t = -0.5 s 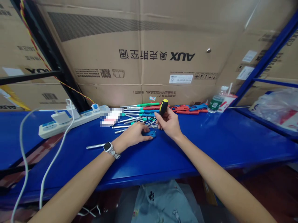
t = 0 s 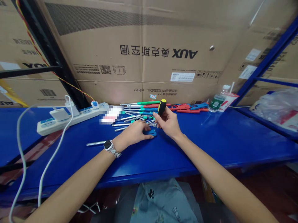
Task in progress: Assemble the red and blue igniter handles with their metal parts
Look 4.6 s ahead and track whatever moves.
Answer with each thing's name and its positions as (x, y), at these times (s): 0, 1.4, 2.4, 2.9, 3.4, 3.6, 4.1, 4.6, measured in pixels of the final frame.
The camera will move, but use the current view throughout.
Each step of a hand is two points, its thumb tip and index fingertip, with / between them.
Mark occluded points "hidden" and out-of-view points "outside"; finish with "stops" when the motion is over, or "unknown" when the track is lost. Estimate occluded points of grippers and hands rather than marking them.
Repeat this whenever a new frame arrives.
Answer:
black and yellow screwdriver: (161, 110) (159, 111) (159, 111) (157, 110) (159, 111) (157, 110) (153, 111) (153, 111)
right hand: (153, 113)/(156, 114) (150, 116)/(155, 115) (150, 116)/(156, 113) (148, 115)/(154, 113) (148, 115)/(153, 112) (151, 116)/(152, 116) (150, 117)/(153, 119) (149, 118)/(153, 119)

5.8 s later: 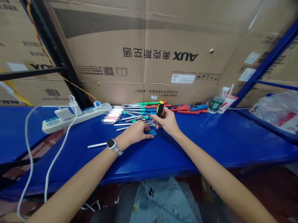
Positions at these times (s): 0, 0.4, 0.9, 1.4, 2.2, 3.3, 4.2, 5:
black and yellow screwdriver: (159, 111) (152, 112) (161, 113) (158, 112) (161, 113) (163, 113) (176, 128) (179, 123)
blue igniter with metal tube: (141, 136) (141, 137) (142, 136) (141, 136) (141, 136) (142, 136) (146, 135) (148, 100)
left hand: (153, 137)/(149, 134) (153, 138)/(150, 135) (154, 138)/(150, 135) (153, 138)/(149, 135) (154, 138)/(150, 134) (154, 138)/(150, 134) (156, 138)/(156, 133) (143, 101)/(149, 98)
right hand: (149, 115)/(157, 115) (148, 119)/(156, 118) (154, 118)/(158, 119) (155, 118)/(154, 117) (150, 117)/(158, 116) (153, 117)/(162, 117) (173, 123)/(179, 128) (160, 101)/(159, 99)

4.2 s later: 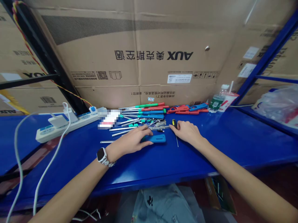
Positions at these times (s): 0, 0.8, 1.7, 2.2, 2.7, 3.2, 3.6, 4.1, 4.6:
blue igniter with metal tube: (143, 139) (146, 102) stops
red igniter handle half, open side: hidden hidden (180, 108) (178, 107) (157, 131) (149, 134) (141, 122) (151, 142) (149, 146)
red igniter handle half, cover: hidden hidden (181, 111) (180, 108) (159, 132) (147, 142) (146, 143) (156, 127) (147, 110)
left hand: (153, 143)/(153, 137) (140, 103)/(145, 100) (172, 112)/(173, 109) (172, 107)/(172, 107) (151, 134)/(151, 134) (144, 132)/(146, 133) (130, 121)/(129, 127) (141, 137)/(139, 142) (134, 123)/(136, 122)
right hand: (171, 125)/(178, 130) (157, 103)/(156, 100) (189, 113)/(185, 108) (181, 109)/(178, 105) (164, 134)/(159, 130) (156, 131)/(153, 131) (156, 135)/(159, 132) (167, 130)/(169, 131) (152, 112)/(154, 113)

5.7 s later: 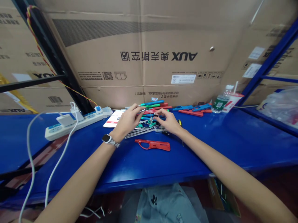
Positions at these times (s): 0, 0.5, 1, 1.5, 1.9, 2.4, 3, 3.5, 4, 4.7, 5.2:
metal igniter tube with wired parts: hidden hidden hidden (138, 127) (139, 129) (136, 132) (125, 136) (120, 137) (117, 141) (117, 144) (116, 144)
left hand: (143, 112)/(146, 110) (146, 116)/(147, 117) (147, 116)/(148, 117) (147, 126)/(147, 126) (149, 129)/(149, 133) (144, 133)/(143, 139) (146, 141)/(146, 138) (151, 142)/(152, 143) (149, 140)/(152, 142) (151, 139)/(152, 144) (149, 141)/(153, 142)
right hand: (154, 117)/(155, 116) (156, 124)/(155, 119) (147, 138)/(145, 129) (161, 120)/(162, 123) (157, 126)/(155, 123) (157, 140)/(155, 135) (156, 145)/(151, 142) (158, 145)/(151, 141) (161, 145)/(153, 142) (161, 145)/(153, 142) (159, 147)/(153, 144)

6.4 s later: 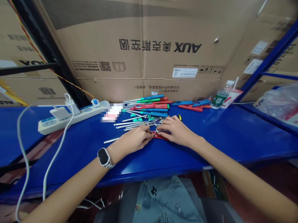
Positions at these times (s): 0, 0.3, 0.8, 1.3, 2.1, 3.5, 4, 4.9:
metal igniter tube with wired parts: (116, 139) (116, 140) (117, 140) (118, 137) (117, 137) (119, 137) (119, 135) (120, 133)
left hand: (152, 137)/(152, 141) (152, 137)/(152, 140) (151, 138)/(153, 135) (146, 132)/(150, 134) (146, 133)/(148, 135) (143, 136)/(147, 135) stops
right hand: (158, 133)/(157, 132) (160, 136)/(156, 134) (160, 139)/(156, 131) (161, 138)/(155, 132) (153, 133)/(151, 133) (154, 133)/(155, 135) (154, 140)/(153, 137) (153, 134)/(155, 136)

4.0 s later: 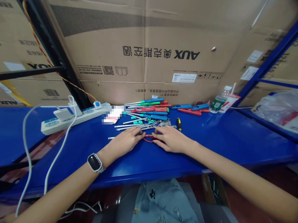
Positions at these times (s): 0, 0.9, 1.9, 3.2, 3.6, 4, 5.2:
right hand: (154, 142)/(152, 139) (153, 136)/(154, 139) (157, 142)/(153, 138) (158, 143)/(152, 139) (154, 136)/(153, 137) (155, 137)/(154, 138) (157, 141)/(153, 141)

